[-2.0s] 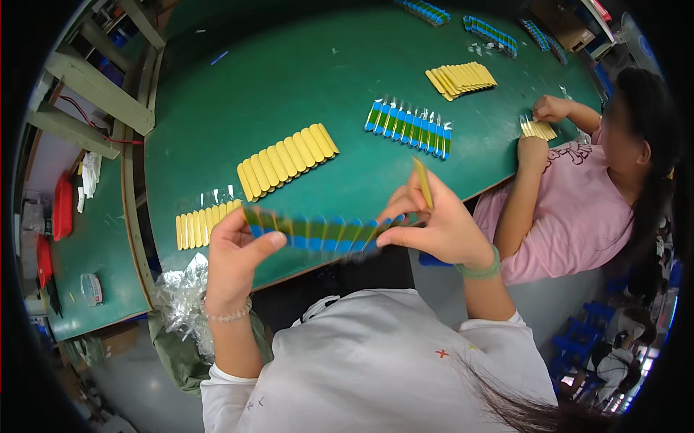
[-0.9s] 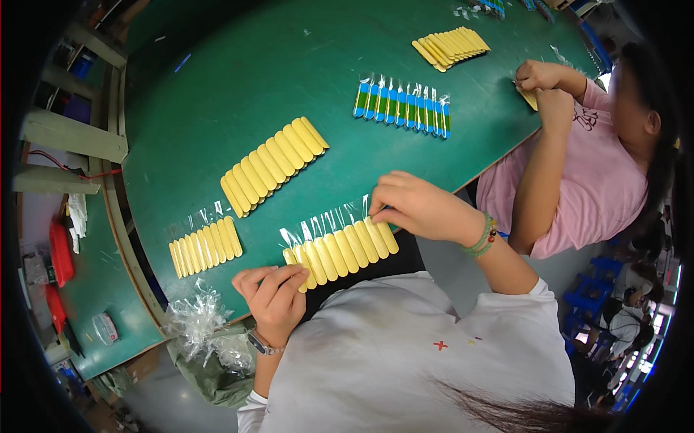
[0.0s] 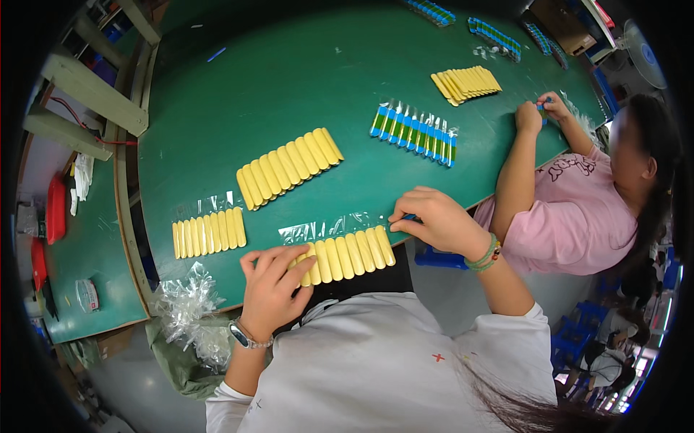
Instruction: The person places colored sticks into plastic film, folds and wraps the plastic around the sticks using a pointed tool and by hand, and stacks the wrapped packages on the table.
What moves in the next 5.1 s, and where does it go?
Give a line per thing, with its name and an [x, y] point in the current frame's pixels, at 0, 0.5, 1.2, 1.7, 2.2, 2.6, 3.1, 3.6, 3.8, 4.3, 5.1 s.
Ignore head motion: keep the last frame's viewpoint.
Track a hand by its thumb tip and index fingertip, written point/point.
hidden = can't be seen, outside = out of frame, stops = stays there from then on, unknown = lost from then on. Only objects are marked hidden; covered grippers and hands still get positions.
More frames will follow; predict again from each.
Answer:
strip of wrapped yellow and blue-green sticks: [343, 258] [339, 243] [333, 222] [336, 220] [333, 220] [339, 218] [336, 220] stops
single blue and yellow stick tool: [408, 218] [408, 192] [387, 194] [385, 194] [389, 186] [394, 193] [391, 196] [392, 200] [392, 199] [393, 197] [380, 173]
left hand: [301, 280]/[310, 259] [353, 225]/[361, 195] [355, 223]/[361, 193] [357, 224]/[363, 200] [362, 218]/[371, 187] [344, 229]/[362, 194] [337, 232]/[360, 190] [318, 245]/[341, 201] [307, 246]/[324, 209] [303, 236]/[312, 203] [310, 219]/[308, 210]
right hand: [396, 228]/[401, 221] [384, 226]/[402, 204] [366, 217]/[385, 205] [371, 221]/[387, 204] [371, 210]/[387, 199] [370, 224]/[388, 205] [369, 223]/[389, 203] [370, 224]/[388, 205] [370, 225]/[389, 205] [370, 224]/[390, 204] [360, 209]/[382, 191]

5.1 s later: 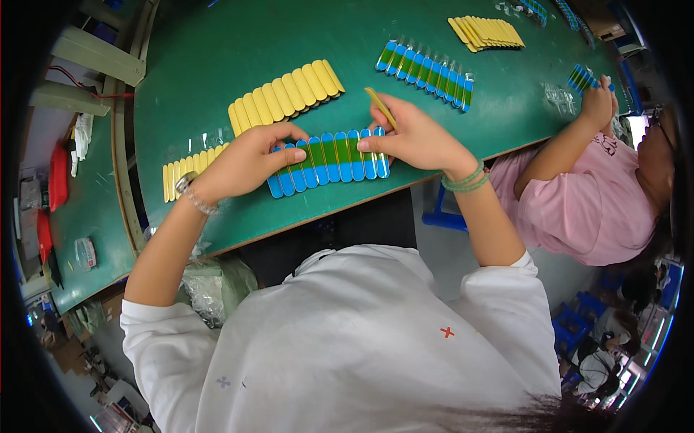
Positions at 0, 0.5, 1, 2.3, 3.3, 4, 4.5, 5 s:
strip of wrapped yellow and blue-green sticks: [327, 160] [327, 167] [345, 293] [326, 152] [281, 94] stops
strip of wrapped yellow and blue-green sticks: [194, 169] [194, 169] [194, 169] [194, 169] [194, 169] [194, 169] [194, 169] [184, 152]
single blue and yellow stick tool: [382, 109] [394, 202] [474, 330] [431, 116] [388, 54] [393, 39] [205, 179] [160, 142]
clear plastic film offcut: hidden hidden [335, 172] [335, 172] [326, 162] [60, 302] hidden hidden
left hand: [302, 158]/[302, 149] [271, 202]/[276, 186] [265, 306]/[264, 301] [260, 174]/[235, 135] [364, 184]/[361, 159] [61, 288]/[66, 291] [162, 254]/[151, 235] [156, 195]/[115, 166]
right hand: [357, 148]/[383, 130] [375, 182]/[380, 169] [423, 277]/[454, 275] [391, 136]/[423, 133] [353, 51]/[377, 71] [373, 44]/[368, 68] [220, 173]/[213, 160] [196, 123]/[175, 127]

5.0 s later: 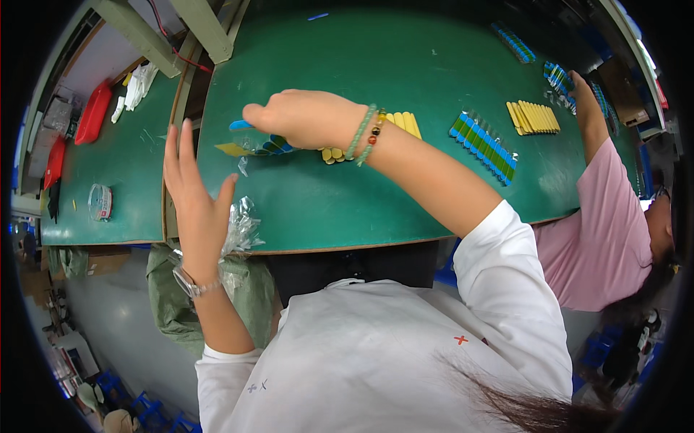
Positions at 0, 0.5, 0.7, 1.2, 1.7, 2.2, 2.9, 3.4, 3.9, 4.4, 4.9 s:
strip of wrapped yellow and blue-green sticks: [264, 145] [206, 90] [346, 182] [393, 232] [394, 235] [391, 241] [401, 232] [426, 198] [430, 188] [383, 205] [386, 199]
single blue and yellow stick tool: [244, 126] outside [439, 182] [472, 207] [445, 199] [446, 202] [448, 206] [455, 184] [452, 174] [442, 181] [440, 185]
left hand: [226, 174]/[197, 127] [184, 119]/[171, 107] [296, 206]/[309, 194] [348, 257]/[361, 250] [348, 260]/[357, 253] [346, 260]/[357, 252] [369, 254]/[379, 217] [417, 209]/[441, 166] [427, 202]/[441, 175] [424, 215]/[440, 175] [420, 203]/[428, 188]
right hand: [286, 124]/[266, 118] [259, 39]/[251, 26] [413, 172]/[410, 157] [463, 224]/[462, 217] [451, 204]/[442, 197] [404, 209]/[405, 205] [455, 207]/[453, 200] [437, 196]/[441, 173] [430, 200]/[438, 163] [425, 200]/[438, 189] [422, 204]/[439, 188]

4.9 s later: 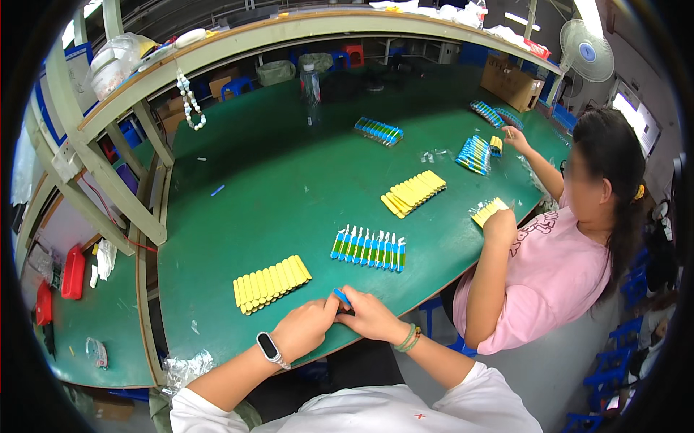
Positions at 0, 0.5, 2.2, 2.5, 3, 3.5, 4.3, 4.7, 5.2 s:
strip of wrapped yellow and blue-green sticks: [305, 326] [306, 321] [310, 324] [310, 325] [325, 317] [317, 318] [305, 322] stops
single blue and yellow stick tool: [343, 299] [339, 282] [352, 285] [350, 289] [348, 294] [349, 295] [357, 287] [321, 279] [321, 281]
left hand: [331, 319]/[331, 306] [337, 304]/[334, 289] [340, 308]/[340, 288] [337, 319]/[339, 293] [327, 332]/[332, 298] [313, 338]/[323, 295] [285, 338]/[286, 304] [282, 337]/[280, 311] [276, 331]/[274, 315]
right hand: [335, 319]/[343, 302] [335, 298]/[345, 293] [341, 302]/[336, 280] [343, 304]/[353, 301] [340, 307]/[353, 303] [340, 306]/[353, 304] [335, 305]/[351, 298] [316, 307]/[330, 291] [313, 303]/[329, 292]

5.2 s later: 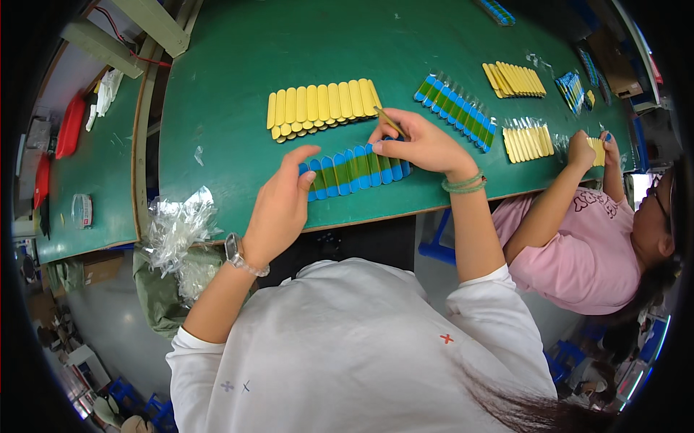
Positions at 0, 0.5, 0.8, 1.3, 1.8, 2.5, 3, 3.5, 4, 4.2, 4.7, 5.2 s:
strip of wrapped yellow and blue-green sticks: [354, 170] [343, 181] [352, 174] [350, 178] [364, 170] stops
single blue and yellow stick tool: [391, 123] [286, 139] [278, 155] [300, 127] [385, 121] [386, 135] [394, 208] [383, 104] [364, 123] [369, 124] [353, 126] [352, 127]
left hand: [311, 174]/[314, 151] [303, 173]/[294, 150] [247, 201]/[234, 179] [303, 198]/[293, 162] [348, 164]/[347, 148] [354, 178]/[344, 149] [331, 199]/[332, 177] [331, 198]/[350, 171] [345, 198]/[354, 184] [345, 194]/[354, 181] [346, 191]/[358, 172] [354, 193]/[363, 182]
right hand: [372, 148]/[396, 141] [292, 177]/[303, 147] [308, 185]/[308, 159] [321, 184]/[333, 138] [369, 151]/[397, 140] [369, 162]/[386, 154] [399, 187]/[392, 178] [369, 152]/[388, 129] [366, 164]/[373, 142] [365, 166]/[377, 145] [351, 164]/[363, 144] [354, 163]/[365, 147]

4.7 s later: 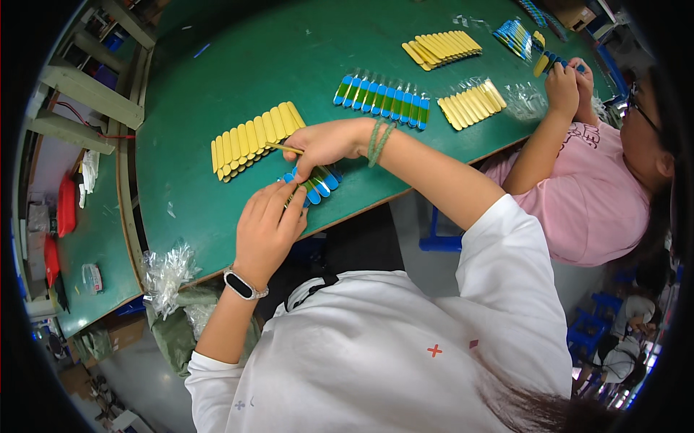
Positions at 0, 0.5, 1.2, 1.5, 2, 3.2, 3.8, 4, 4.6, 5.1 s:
strip of wrapped yellow and blue-green sticks: [304, 189] [303, 189] [302, 203] [313, 211] [311, 212] [285, 216] [270, 172] [265, 165] [252, 135] [252, 135]
single blue and yellow stick tool: [286, 148] [286, 150] [311, 138] [335, 156] [363, 243] [390, 152] [365, 120] [356, 113] [345, 83] [367, 166]
left hand: [296, 210]/[297, 190] [302, 209]/[304, 197] [311, 169]/[305, 159] [326, 191]/[321, 178] [291, 247]/[292, 205] [226, 241]/[209, 207] [224, 204]/[209, 182] [221, 197]/[207, 176] [229, 172]/[220, 157] [326, 203]/[315, 166]
right hand: [294, 184]/[301, 162] [298, 182]/[304, 164] [319, 169]/[333, 150] [341, 189]/[354, 172] [359, 231]/[351, 218] [363, 185]/[393, 172] [336, 145]/[363, 138] [328, 136]/[354, 128] [314, 101]/[334, 98] [347, 183]/[361, 170]

